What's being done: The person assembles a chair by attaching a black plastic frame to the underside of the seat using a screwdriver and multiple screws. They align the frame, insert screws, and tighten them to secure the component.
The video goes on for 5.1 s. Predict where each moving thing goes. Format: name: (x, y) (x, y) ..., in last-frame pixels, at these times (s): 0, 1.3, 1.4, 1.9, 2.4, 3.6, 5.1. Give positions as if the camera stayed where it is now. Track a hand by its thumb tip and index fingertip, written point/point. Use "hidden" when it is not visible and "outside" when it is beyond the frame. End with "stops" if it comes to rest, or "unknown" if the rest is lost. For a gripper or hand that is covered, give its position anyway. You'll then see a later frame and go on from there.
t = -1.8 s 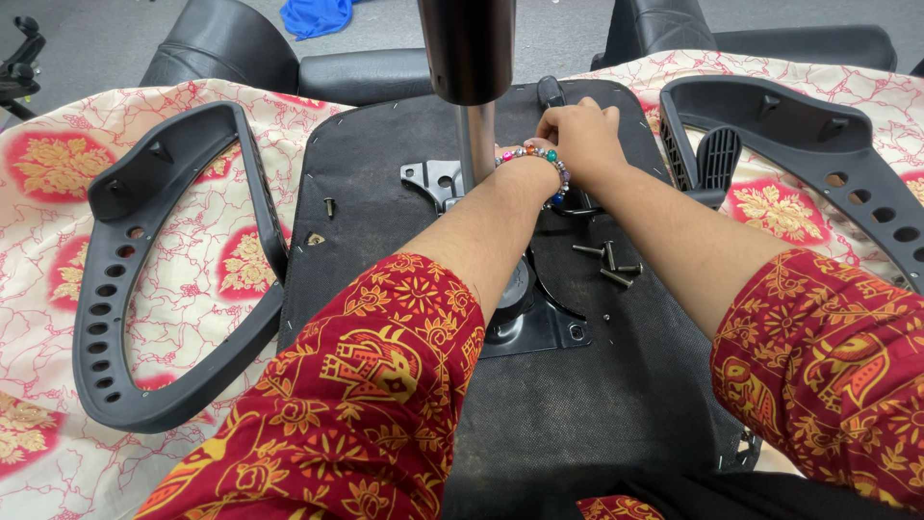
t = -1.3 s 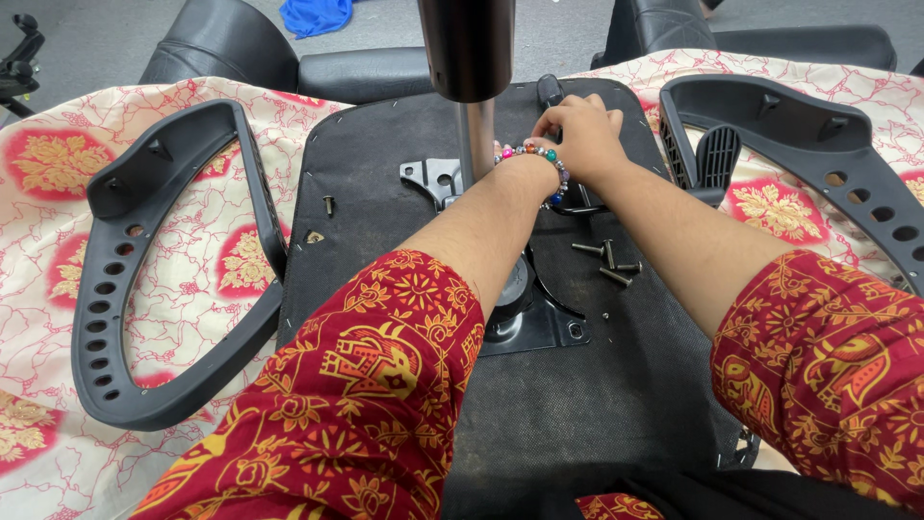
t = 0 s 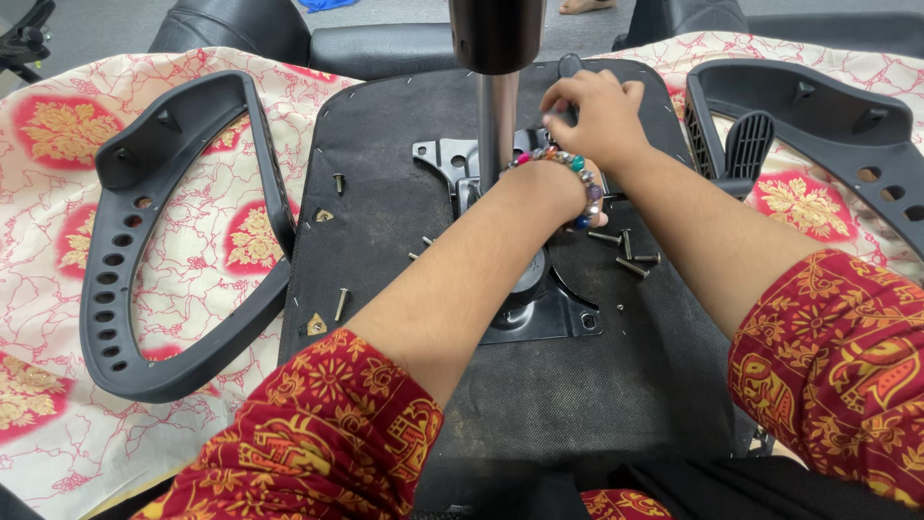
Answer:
metal screw: (552, 116) (549, 130) (549, 130) (550, 124) (633, 186) (553, 338) (535, 360)
bunch of metal screws: (627, 251) (627, 251) (627, 251) (627, 251) (627, 251) (627, 251) (598, 318)
left hand: (601, 212)/(567, 194) (592, 217)/(563, 199) (588, 215)/(563, 199) (587, 213)/(567, 198) (582, 172)/(579, 154) (539, 295)/(560, 301) (514, 328)/(538, 309)
right hand: (548, 126)/(549, 120) (548, 130)/(551, 130) (555, 128)/(547, 131) (558, 116)/(549, 113) (647, 205)/(647, 194) (625, 315)/(636, 282) (620, 345)/(604, 326)

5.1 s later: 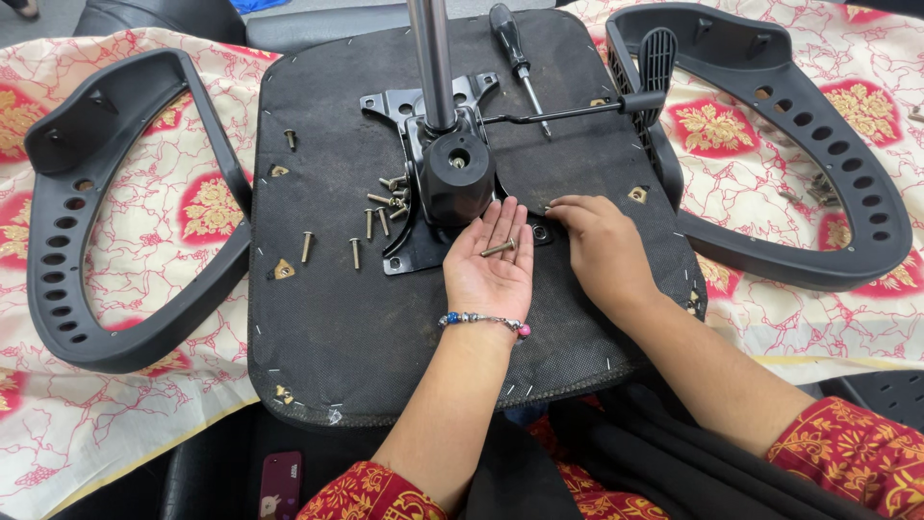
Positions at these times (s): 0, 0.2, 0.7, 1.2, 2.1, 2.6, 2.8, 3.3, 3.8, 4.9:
bunch of metal screws: (550, 208) (568, 211) (571, 207) (571, 208) (531, 257) (489, 278) (464, 277) (377, 280) (356, 245) (395, 170)
left hand: (478, 220)/(497, 204) (482, 219)/(501, 203) (499, 214)/(514, 198) (482, 222)/(504, 208) (488, 226)/(525, 219) (470, 238)/(496, 229) (433, 243)/(453, 245) (353, 247)/(364, 269) (335, 210)/(347, 220) (385, 158)/(371, 130)
right hand: (570, 224)/(555, 209) (581, 208)/(570, 196) (592, 205)/(580, 192) (560, 205)/(568, 196) (511, 259)/(517, 253) (474, 291)/(459, 270) (478, 278)/(468, 265) (509, 244)/(502, 249) (493, 249)/(489, 256) (474, 221)/(474, 224)

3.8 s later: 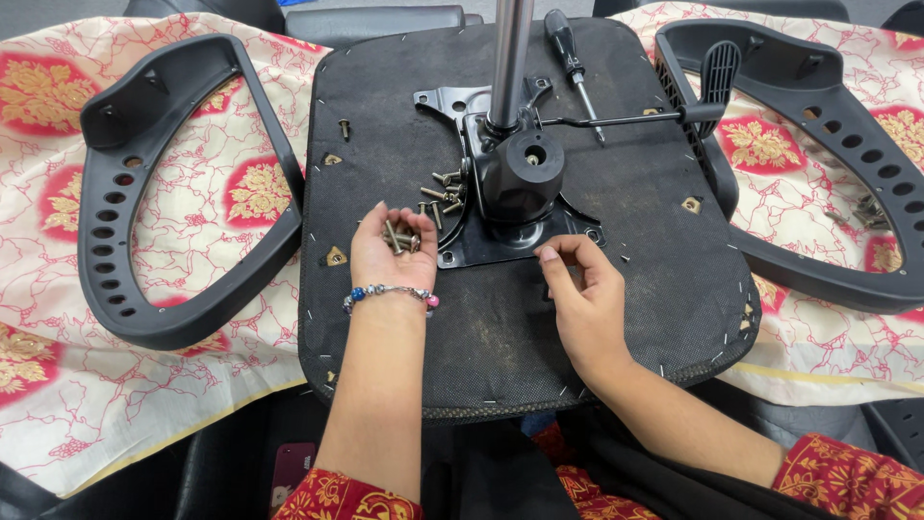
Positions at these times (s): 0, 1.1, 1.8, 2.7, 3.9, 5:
bunch of metal screws: (401, 238) (443, 169) (416, 153) stops
left hand: (380, 202)/(391, 213) (430, 155)/(419, 126) (455, 192)/(453, 155) (424, 206)/(376, 156) (500, 195)/(478, 187) (649, 211)/(642, 209)
right hand: (545, 251)/(538, 257) (523, 222)/(521, 225) (521, 226)/(517, 229) (526, 229)/(522, 233) (674, 185)/(659, 194) (719, 197)/(722, 204)

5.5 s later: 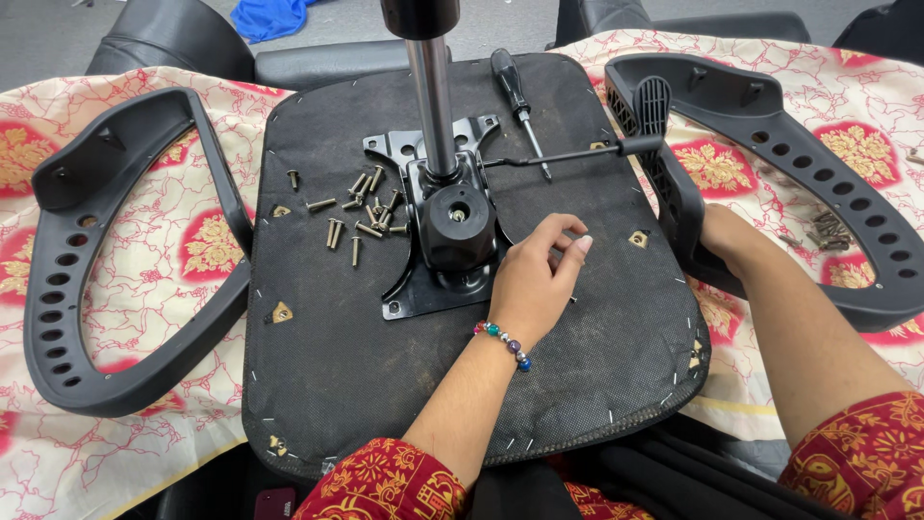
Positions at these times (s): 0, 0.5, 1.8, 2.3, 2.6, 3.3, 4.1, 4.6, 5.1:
black plastic armrest frame: (787, 139) (790, 145) (897, 146) (790, 111) (809, 99) (607, 132) (557, 174) (563, 173) (552, 154)
left hand: (588, 242)/(582, 234) (593, 237)/(581, 227) (775, 122)/(675, 128) (595, 163)/(555, 148) (591, 199)/(551, 178) (456, 296)/(407, 285) (420, 312)/(387, 308) (417, 286)/(391, 287) (308, 239)/(280, 249)
right hand: (673, 215)/(666, 231) (700, 228)/(705, 233) (748, 332)/(755, 323) (706, 319)/(714, 368) (709, 336)/(729, 385) (638, 351)/(655, 377) (592, 369)/(628, 385) (587, 357)/(597, 355) (608, 174)/(607, 183)

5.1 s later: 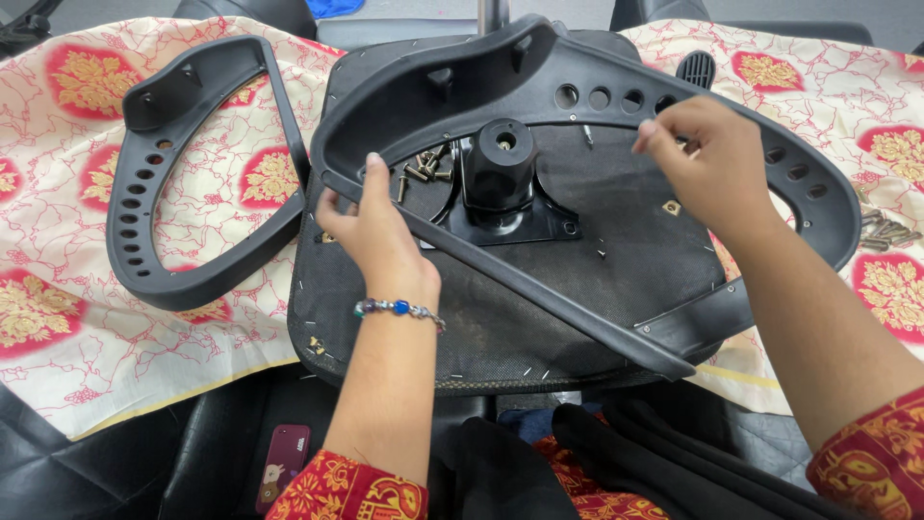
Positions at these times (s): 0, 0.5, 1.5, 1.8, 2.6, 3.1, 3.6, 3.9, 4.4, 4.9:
black plastic armrest frame: (598, 104) (587, 104) (578, 96) (586, 97) (601, 134) (619, 133) (644, 173) (659, 186) (677, 192) (752, 175)
black-handled screwdriver: (588, 136) (588, 136) (562, 22) outside (645, 30) (625, 21) hidden hidden hidden hidden
left hand: (375, 157)/(347, 171) (359, 133)/(335, 141) (358, 116)/(344, 127) (367, 118)/(353, 148) (418, 155)/(363, 135) (389, 105)/(350, 77) (417, 78)/(389, 44) (436, 78)/(408, 42) (460, 50)/(438, 39) (468, 61)/(500, 63)
right hand: (647, 133)/(646, 144) (617, 64)/(625, 49) (592, 47)/(579, 36) outside (640, 56)/(651, 60) (637, 37)/(629, 95) (692, 32)/(633, 74) (647, 92)/(626, 70) (652, 103)/(656, 100) (769, 69)/(764, 71)

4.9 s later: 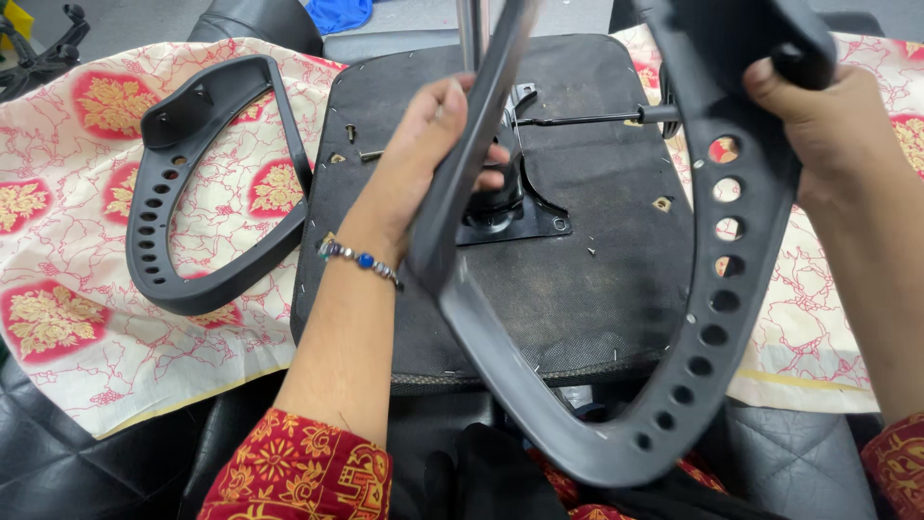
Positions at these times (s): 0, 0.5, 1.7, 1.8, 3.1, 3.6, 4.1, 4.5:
black plastic armrest frame: (729, 176) (689, 203) (628, 273) (625, 280) (561, 325) (557, 333) (553, 343) (530, 373)
black-handled screwdriver: hidden (784, 60) (756, 149) (752, 155) (748, 190) (742, 198) (717, 177) (785, 107)
left hand: (441, 77)/(480, 74) (391, 114)/(414, 119) (387, 134)/(411, 160) (388, 135)/(411, 160) (386, 113)/(382, 125) (620, 121)/(617, 114) (655, 171)/(646, 181) (645, 167)/(645, 181)
right hand: (750, 70)/(748, 72) (732, 117)/(720, 120) (709, 203)/(689, 221) (718, 214)/(690, 237) (725, 201)/(705, 242) (709, 208)/(689, 243) (697, 201)/(681, 221) (761, 135)/(769, 113)

